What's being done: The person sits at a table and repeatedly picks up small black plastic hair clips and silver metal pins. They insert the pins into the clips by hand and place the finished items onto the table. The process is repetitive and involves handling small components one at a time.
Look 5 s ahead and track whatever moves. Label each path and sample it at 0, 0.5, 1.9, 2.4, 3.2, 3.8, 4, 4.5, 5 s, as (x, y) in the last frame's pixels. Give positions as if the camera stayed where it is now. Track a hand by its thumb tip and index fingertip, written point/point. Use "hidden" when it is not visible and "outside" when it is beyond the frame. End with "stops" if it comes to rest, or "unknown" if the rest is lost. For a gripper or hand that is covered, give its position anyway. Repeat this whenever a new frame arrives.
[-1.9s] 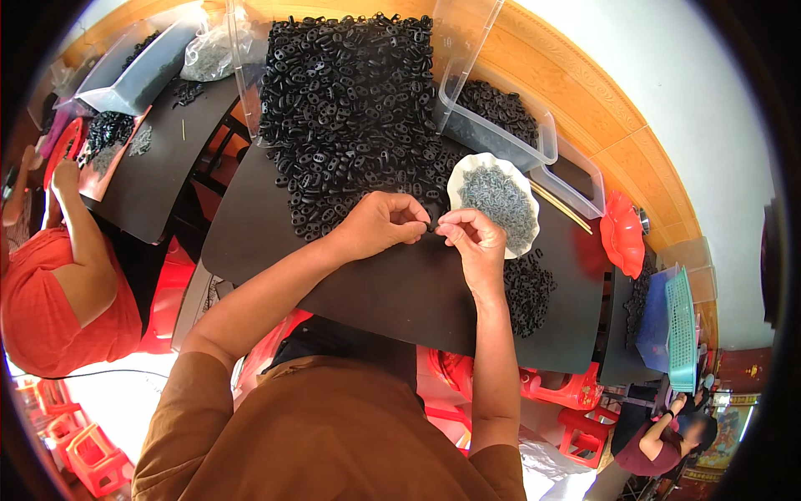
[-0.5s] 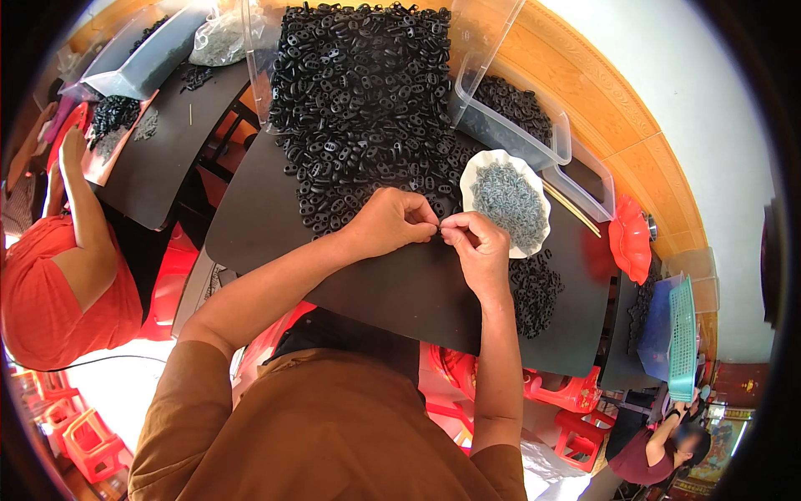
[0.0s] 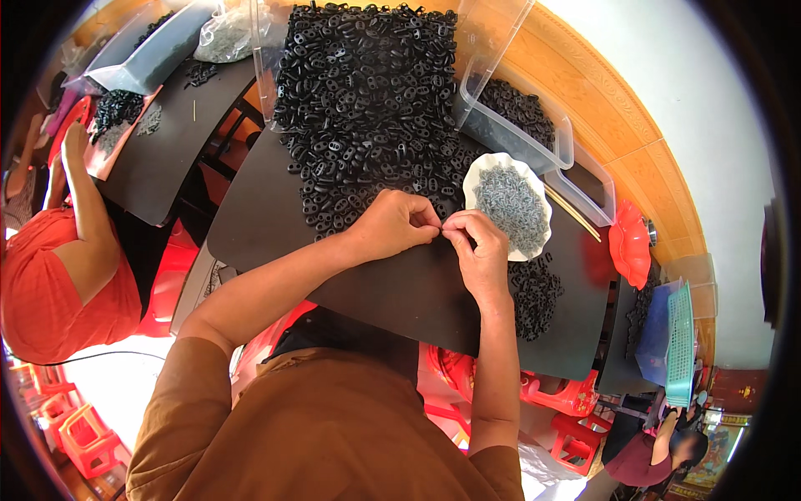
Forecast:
black plastic hair clip half: (442, 230) (442, 232) (442, 230) (433, 231) (429, 244) stops
left hand: (431, 232)/(432, 230) (431, 233)/(432, 230) (440, 223)/(440, 226) (383, 173)/(390, 165) (380, 194)/(385, 185) (421, 232)/(427, 218) (422, 234)/(429, 222) (422, 236)/(428, 229) (423, 240)/(428, 233)
right hand: (448, 229)/(451, 226) (446, 230)/(450, 228) (442, 232)/(450, 226) (436, 234)/(441, 223) (432, 249)/(436, 240) (431, 248)/(443, 231) stops

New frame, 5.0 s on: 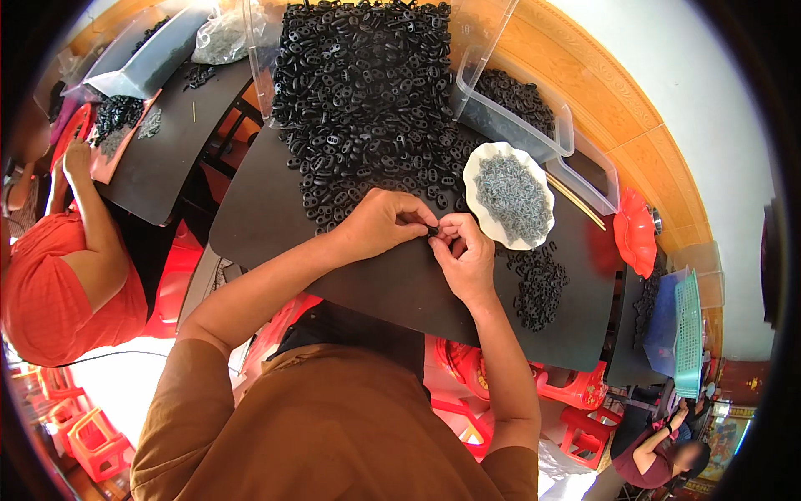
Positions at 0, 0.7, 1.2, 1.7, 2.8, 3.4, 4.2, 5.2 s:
black plastic hair clip half: (432, 234) (433, 242) (431, 250) (428, 257) (429, 259) hidden hidden hidden
black plastic hair clip half: (433, 230) (431, 239) (427, 248) (426, 256) (428, 258) hidden hidden hidden
left hand: (425, 231)/(430, 224) (421, 239)/(426, 233) (420, 249)/(427, 241) (417, 254)/(422, 250) (418, 253)/(425, 250) (419, 249)/(426, 243) (448, 174)/(458, 167) (490, 196)/(491, 194)
right hand: (433, 241)/(442, 224) (433, 247)/(439, 237) (434, 253)/(438, 247) (431, 260)/(437, 253) (432, 260)/(439, 260) (487, 161)/(489, 163) (427, 197)/(428, 194) (409, 241)/(409, 235)

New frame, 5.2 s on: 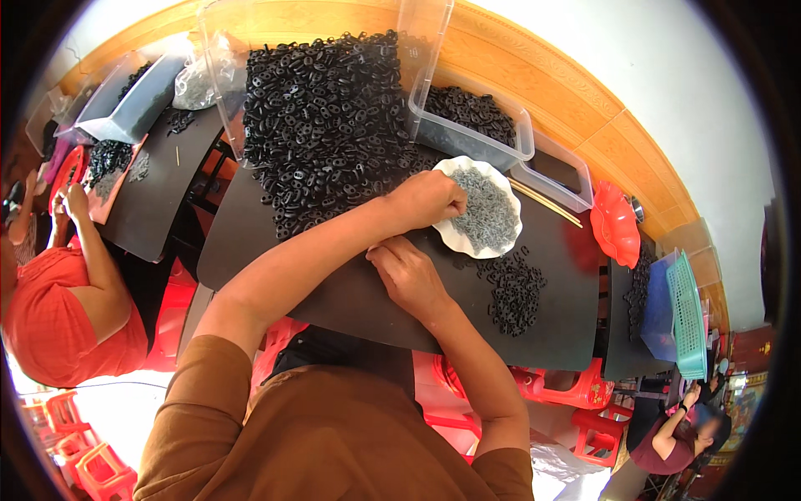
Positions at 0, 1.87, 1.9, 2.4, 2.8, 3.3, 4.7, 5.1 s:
left hand: (453, 210)/(454, 208) (389, 241)/(391, 245) (390, 241)/(392, 245) (389, 246)/(390, 246) (385, 244)/(387, 243) (384, 247)/(386, 244) (389, 240)/(393, 231) (390, 241)/(397, 235)
right hand: (377, 261)/(375, 256) (402, 246)/(402, 243) (402, 245)/(401, 243) (395, 252)/(397, 239) (396, 248)/(398, 239) (397, 250)/(398, 242) (400, 243)/(401, 240) (401, 243)/(402, 241)

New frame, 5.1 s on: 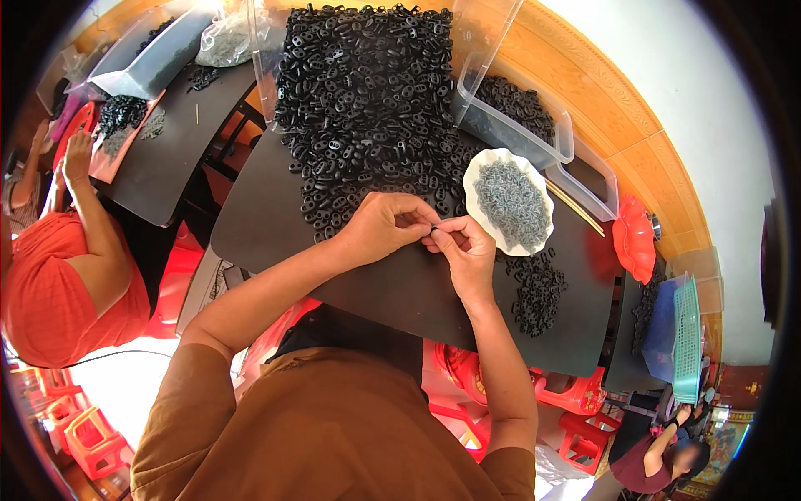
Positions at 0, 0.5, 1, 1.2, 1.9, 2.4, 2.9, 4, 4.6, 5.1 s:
black plastic hair clip half: (433, 229) (427, 232) (425, 232) (426, 232) (424, 235) (421, 239) (420, 239) (425, 238) (422, 238) (421, 243)
small silver metal spring pin: (433, 228) (427, 231) (426, 231) (428, 230) (425, 234) (422, 237) (420, 238) hidden hidden hidden
black plastic hair clip half: hidden hidden hidden hidden (420, 208) (421, 226) (416, 234) (422, 234) (421, 236) (418, 241)
left hand: (426, 226)/(433, 221) (422, 233)/(433, 218) (427, 180)/(437, 176) (427, 181)/(433, 179) (413, 207)/(421, 207) (412, 228)/(419, 219) (409, 234)/(413, 230) (413, 236)/(419, 226) (415, 239)/(417, 232) (410, 242)/(415, 236)
right hand: (435, 230)/(437, 228) (430, 240)/(432, 234) (427, 238)/(432, 235) (430, 237)/(434, 234) (427, 238)/(432, 235) (423, 243)/(429, 238) (422, 244)/(427, 240) (422, 242)/(433, 232) (425, 245)/(431, 237) (424, 244)/(427, 243)

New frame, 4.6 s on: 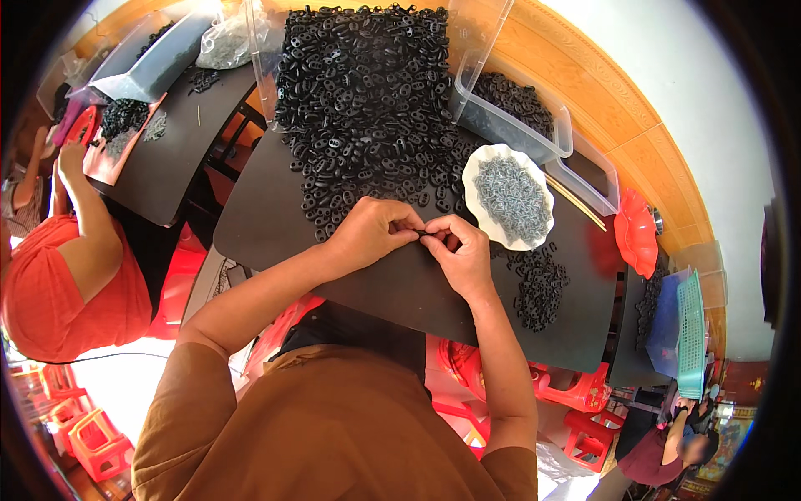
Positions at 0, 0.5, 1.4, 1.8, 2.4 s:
right hand: (425, 241)/(431, 233) (425, 240)/(428, 238) (417, 258)/(425, 245) (408, 261)/(419, 242) (413, 251)/(423, 244)

